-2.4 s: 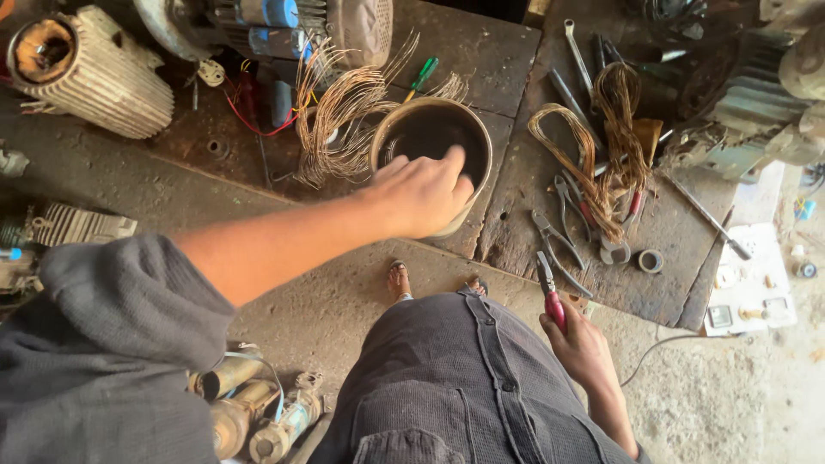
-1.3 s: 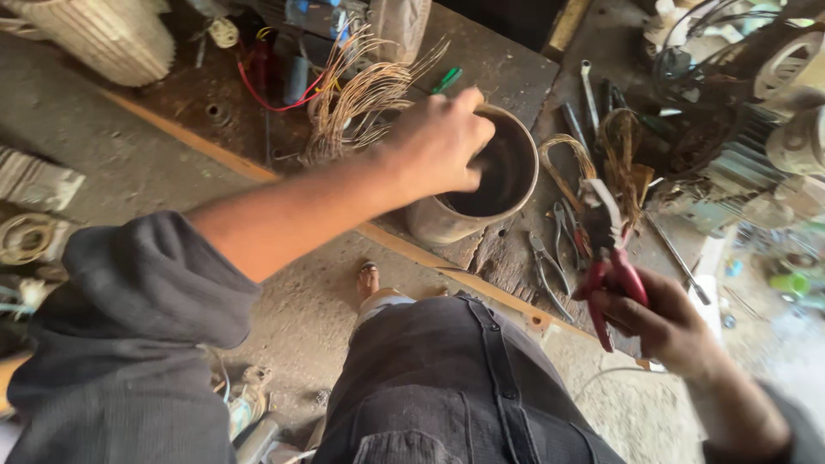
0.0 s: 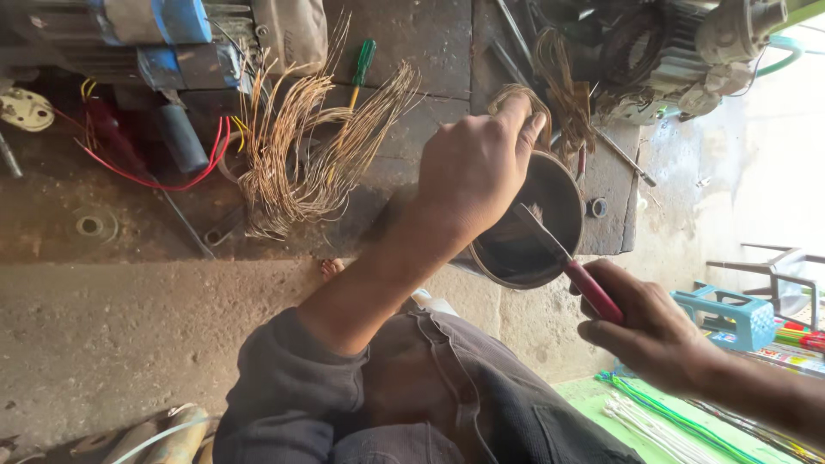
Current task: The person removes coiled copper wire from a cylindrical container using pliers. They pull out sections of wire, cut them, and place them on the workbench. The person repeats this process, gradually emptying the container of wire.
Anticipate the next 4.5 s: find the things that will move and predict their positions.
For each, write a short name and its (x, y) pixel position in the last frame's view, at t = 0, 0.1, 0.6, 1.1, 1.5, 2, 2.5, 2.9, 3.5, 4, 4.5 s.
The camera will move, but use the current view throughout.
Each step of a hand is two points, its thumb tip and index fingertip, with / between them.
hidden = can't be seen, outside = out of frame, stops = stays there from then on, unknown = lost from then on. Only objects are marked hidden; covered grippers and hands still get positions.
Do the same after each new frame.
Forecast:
red-handled pliers: (571, 267) (571, 267) (587, 265) (579, 280) (559, 256) (569, 235) (561, 248) (538, 247) (551, 263) (529, 265) (519, 262)
cylindrical metal container: (518, 222) (520, 221) (522, 218) (529, 221) (516, 213) (520, 211) (526, 212) (512, 210) (552, 219) (551, 219) (569, 222)
bundle of copper wire strands: (531, 214) (531, 214) (531, 214) (541, 250) (514, 215) (525, 206) (538, 243) (509, 194) hidden hidden hidden
left hand: (541, 119)/(522, 110) (544, 119)/(527, 108) (540, 115)/(516, 115) (551, 124)/(530, 118) (533, 113)/(513, 109) (533, 115)/(510, 117) (541, 110)/(524, 110) (536, 103)/(514, 100) (582, 203)/(568, 166) (565, 200)/(550, 181) (582, 221)/(575, 208)
right hand: (573, 325)/(575, 286) (576, 326)/(573, 280) (616, 308)/(619, 298) (585, 281)/(603, 272) (580, 314)/(556, 264) (602, 282)/(588, 267) (558, 243)/(574, 219) (553, 296)/(559, 262) (575, 289)/(515, 295) (545, 304)/(502, 316) (531, 293)/(498, 316)

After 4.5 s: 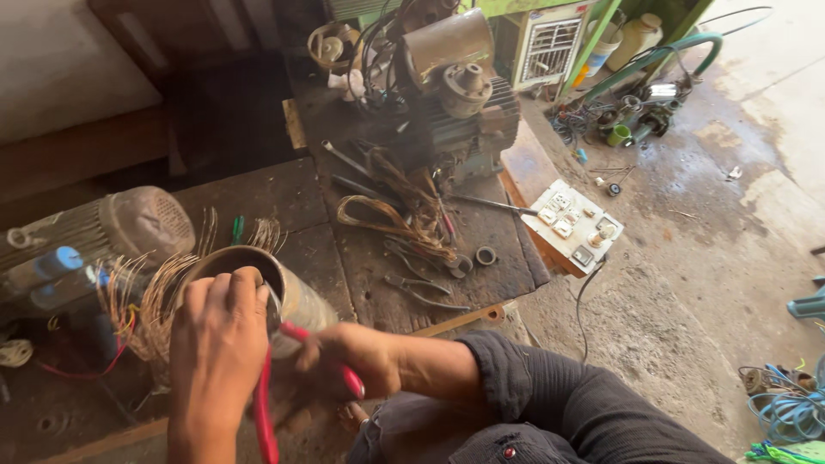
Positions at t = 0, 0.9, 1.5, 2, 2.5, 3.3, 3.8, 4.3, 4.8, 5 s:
red-handled pliers: (284, 342) (274, 334) (291, 335) (291, 343) (290, 332) (295, 330) (304, 329) (301, 328) (317, 320) (357, 344)
cylindrical metal container: (251, 296) (245, 297) (252, 297) (241, 300) (239, 297) (228, 305) (224, 304) (219, 305) (208, 314) (208, 314)
bundle of copper wire strands: hidden (251, 302) (254, 304) (257, 305) (253, 297) (245, 282) (252, 284) (245, 293) (228, 320) (214, 330)
left hand: (270, 291)/(253, 285) (242, 310)/(224, 312) (252, 273)/(230, 308) (220, 306)/(228, 328) (273, 261)/(242, 287) (246, 280)/(231, 309) (235, 280)/(242, 298) (200, 304)/(212, 329) (114, 246)/(136, 269) outside/(5, 262)
right hand: (307, 365)/(278, 397) (302, 384)/(299, 367) (294, 374)/(298, 376) (314, 384)/(305, 356) (300, 356)/(282, 370) (309, 370)/(287, 368) (314, 364)/(309, 343) (311, 363)/(312, 347) (318, 362)/(321, 338) (352, 383)/(345, 362)

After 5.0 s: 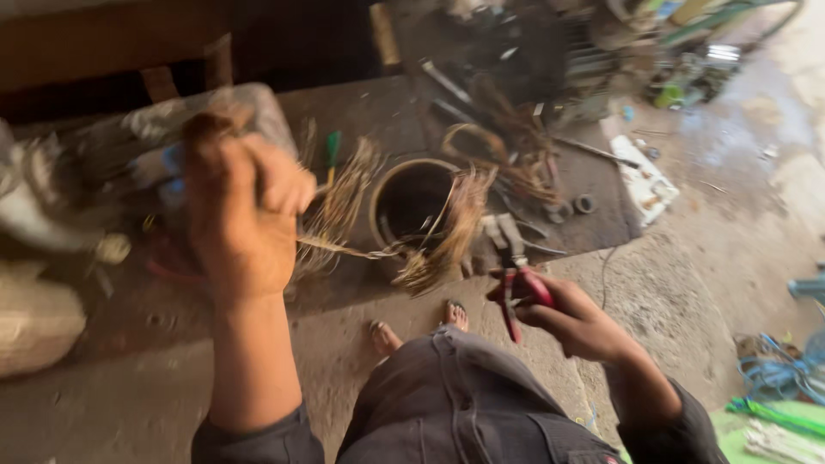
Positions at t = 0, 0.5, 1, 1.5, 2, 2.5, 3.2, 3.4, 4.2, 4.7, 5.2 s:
red-handled pliers: (516, 271) (506, 267) (475, 261) (469, 266) (485, 239) (534, 259) (478, 272) (479, 270) (539, 263) (482, 245) (484, 246)
cylindrical metal container: (420, 213) (420, 213) (420, 213) (420, 213) (420, 213) (420, 213) (420, 213) (420, 213) (420, 213) (420, 213) (436, 226)
bundle of copper wire strands: (441, 238) (421, 156) (430, 174) (434, 202) (453, 178) (455, 160) (442, 168) (439, 166) (475, 152) (489, 151) (476, 145)
long tan strip: hidden (406, 110) (437, 135) (439, 104) hidden hidden (423, 118) (428, 118) (462, 97) (482, 84) (438, 97)
left hand: (231, 147)/(275, 138) (405, 174)/(390, 168) (422, 196)/(415, 220) (408, 252)/(403, 264) (434, 238)/(426, 236) (452, 179)/(429, 147) (432, 201)/(408, 179) (436, 207)/(408, 182) (474, 204)/(453, 214) (493, 187)/(455, 198) (471, 185)/(465, 196)
right hand: (516, 306)/(496, 287) (533, 307)/(488, 283) (491, 301)/(463, 288) (470, 293)/(468, 263) (492, 276)/(490, 248) (542, 300)/(546, 284) (525, 289)/(483, 295) (521, 288)/(481, 291) (551, 304)/(545, 281) (497, 263)/(519, 236) (530, 262)/(548, 264)

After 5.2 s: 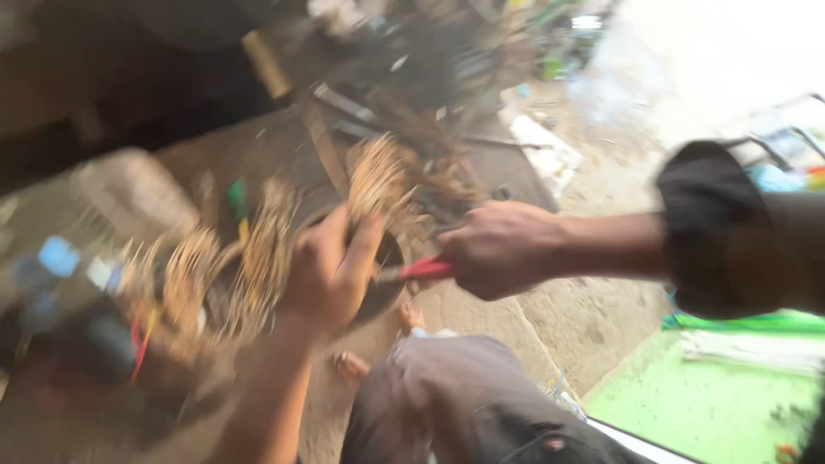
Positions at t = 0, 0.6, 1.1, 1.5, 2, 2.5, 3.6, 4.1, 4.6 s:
red-handled pliers: (410, 272) (418, 262) (425, 253) (415, 262) (433, 266) hidden (459, 218) (411, 234) (405, 236)
bundle of copper wire strands: (374, 180) (416, 151) (342, 184) (386, 184) (396, 190) (409, 168) (126, 317) hidden hidden
long tan strip: (322, 142) hidden hidden hidden hidden hidden (304, 197) (330, 276) (330, 276)
left hand: (379, 223)/(377, 231) (445, 178)/(420, 176) (377, 205)/(369, 176) (418, 229)/(390, 179) (424, 219)/(389, 178) (470, 185)/(443, 162) (143, 224)/(123, 253) unknown
right hand: (457, 277)/(474, 274) (454, 278)/(437, 264) (459, 270)/(427, 244) (436, 283)/(416, 249) (431, 277)/(441, 252) (442, 266)/(418, 244) (472, 236)/(464, 231) (402, 240)/(408, 230) (395, 239)/(406, 232)

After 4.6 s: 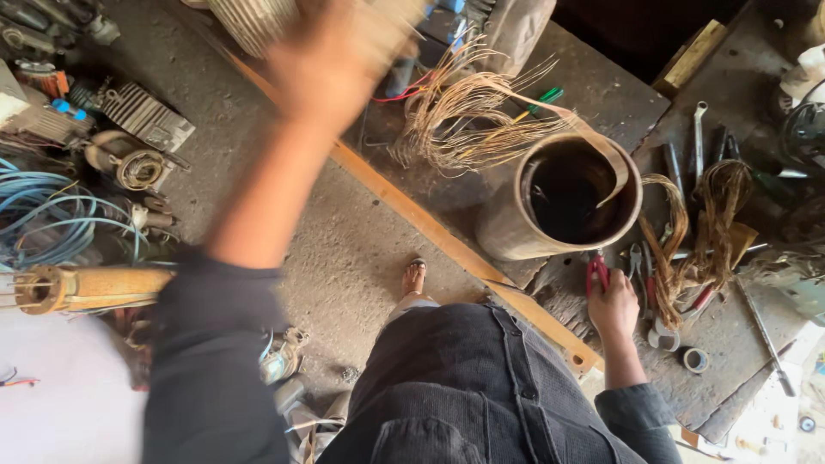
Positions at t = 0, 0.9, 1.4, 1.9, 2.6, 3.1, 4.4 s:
red-handled pliers: (597, 268) (600, 276) (600, 279) (596, 276) (604, 286) (610, 295) (610, 295)
cylindrical metal container: (567, 195) (567, 195) (567, 195) (567, 195) (567, 195) (568, 213) (585, 295)
loose pile of copper wire: (462, 113) (474, 132) (476, 127) (263, 187) (236, 195) stops
long tan strip: (603, 148) (603, 148) (603, 148) (603, 148) (603, 148) (603, 148) (638, 140)
right hand: (590, 258)/(602, 267) (591, 259)/(605, 263) (590, 254)/(607, 258) (585, 256)/(606, 252) (586, 267)/(602, 272) (660, 238)/(686, 212) (688, 319)/(675, 309)

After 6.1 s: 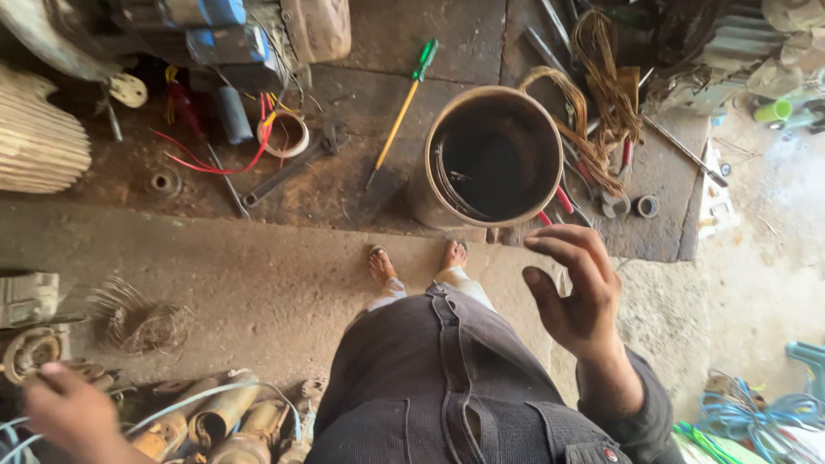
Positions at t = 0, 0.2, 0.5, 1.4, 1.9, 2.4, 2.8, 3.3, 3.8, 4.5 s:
cylindrical metal container: (491, 159) (491, 159) (493, 157) (462, 164) (448, 161) (502, 159) (493, 155) (493, 155) (493, 155) (458, 187)
left hand: (61, 348)/(60, 361) (101, 246)/(67, 232) (482, 184)/(482, 165) (490, 147)/(480, 141) (482, 144)/(467, 125) (527, 117)/(510, 113) (279, 125)/(245, 102) (461, 155)/(442, 141) (184, 97)/(125, 39) (504, 235)/(467, 172)
right hand: (521, 267)/(531, 242) (537, 270)/(548, 246) (559, 287)/(573, 261) (633, 262)/(635, 247) (632, 265)/(629, 250) (607, 270)/(602, 250) (573, 269)/(566, 247) (544, 273)/(539, 251) (554, 279)/(550, 257) (488, 204)/(480, 178)

